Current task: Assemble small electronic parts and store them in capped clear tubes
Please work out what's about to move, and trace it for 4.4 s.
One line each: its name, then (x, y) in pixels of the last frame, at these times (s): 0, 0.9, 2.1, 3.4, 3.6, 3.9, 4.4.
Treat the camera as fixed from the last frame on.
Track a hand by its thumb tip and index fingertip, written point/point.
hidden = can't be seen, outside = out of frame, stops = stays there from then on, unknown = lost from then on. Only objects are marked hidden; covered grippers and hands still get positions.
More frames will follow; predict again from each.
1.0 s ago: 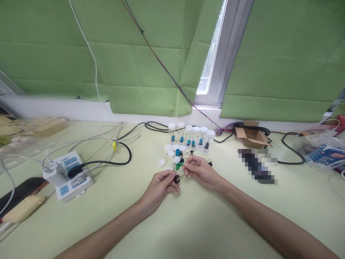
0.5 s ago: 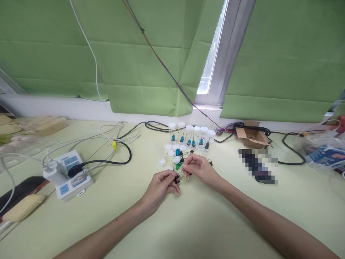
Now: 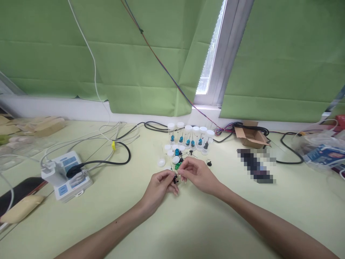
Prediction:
small black part with bent wire: (176, 179) (172, 175) (167, 171) (169, 174) stops
left hand: (177, 172)/(179, 180) (173, 169)/(176, 173) (172, 173)/(173, 170) (172, 175)/(176, 174) stops
right hand: (178, 172)/(180, 174) (176, 174)/(177, 175) (182, 165)/(182, 170) (182, 165)/(183, 167) (183, 165)/(184, 168) (183, 163)/(185, 170) (182, 163)/(185, 173)

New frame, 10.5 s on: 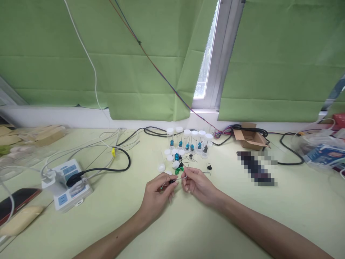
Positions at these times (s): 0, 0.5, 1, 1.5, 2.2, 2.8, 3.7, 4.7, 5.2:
small black part with bent wire: (172, 181) (170, 179) (168, 177) (169, 179) (167, 177) (171, 181) (168, 177) (167, 176) (171, 180)

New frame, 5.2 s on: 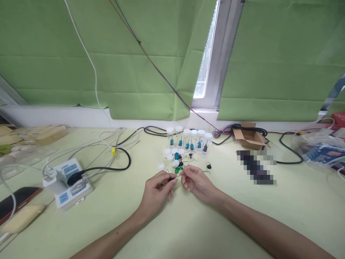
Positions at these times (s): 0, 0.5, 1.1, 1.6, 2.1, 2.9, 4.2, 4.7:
right hand: (184, 167)/(183, 175) (183, 166)/(183, 174) (181, 170)/(184, 178) (180, 170)/(183, 178) (182, 171)/(176, 170) (183, 170)/(181, 175) stops

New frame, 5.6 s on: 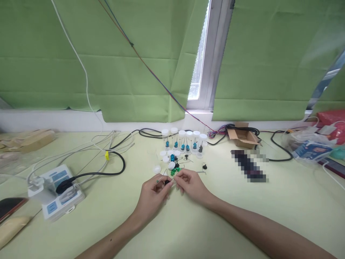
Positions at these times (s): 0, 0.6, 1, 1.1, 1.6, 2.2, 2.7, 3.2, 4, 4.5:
small silver hex key: (174, 178) (175, 184) (176, 186) stops
small black plastic part: (177, 165) (177, 165) (177, 165) (177, 165) (177, 165) (177, 165) (177, 166) (180, 170) (176, 179) (174, 180)
left hand: (173, 182)/(172, 184) (173, 183)/(173, 183) (172, 182)/(174, 182) (172, 181)/(173, 182) (171, 179)/(172, 176) stops
right hand: (174, 177)/(176, 183) (176, 186)/(174, 188) (173, 189)/(174, 187) (173, 187)/(175, 187) (182, 173)/(179, 173) (175, 177)/(174, 166) (174, 180)/(174, 167) (179, 173)/(177, 167) (178, 184)/(173, 178) (178, 184)/(171, 180)

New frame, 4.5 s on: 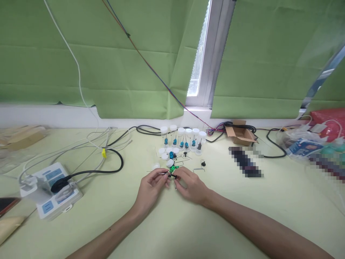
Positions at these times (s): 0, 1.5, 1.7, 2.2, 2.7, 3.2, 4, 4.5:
left hand: (169, 175)/(170, 172) (167, 171)/(166, 176) (167, 171)/(165, 177) (167, 172)/(165, 179) (167, 174)/(167, 178) (168, 174)/(168, 175) (166, 171)/(168, 174) (166, 171)/(166, 171)

